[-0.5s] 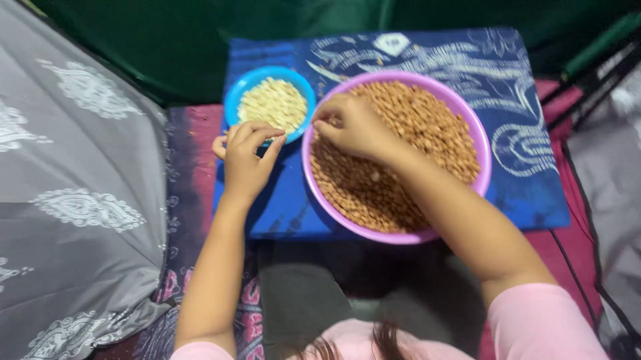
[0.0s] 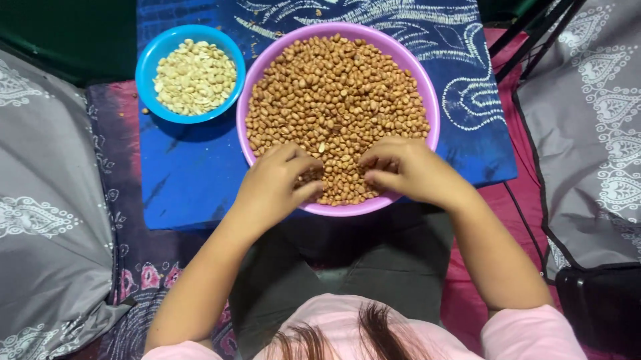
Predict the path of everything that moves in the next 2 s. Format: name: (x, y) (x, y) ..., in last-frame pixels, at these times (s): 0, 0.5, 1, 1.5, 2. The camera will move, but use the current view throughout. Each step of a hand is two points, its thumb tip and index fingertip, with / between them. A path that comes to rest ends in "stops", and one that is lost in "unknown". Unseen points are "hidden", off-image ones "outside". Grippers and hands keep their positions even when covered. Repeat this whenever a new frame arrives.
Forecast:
left hand: (319, 186)/(319, 168) (333, 193)/(337, 174) (330, 187)/(332, 175) (343, 154)/(345, 141) (334, 157)/(331, 146)
right hand: (364, 178)/(358, 164) (356, 190)/(350, 172) (348, 187)/(345, 184) (351, 148)/(350, 147) (342, 159)/(341, 150)

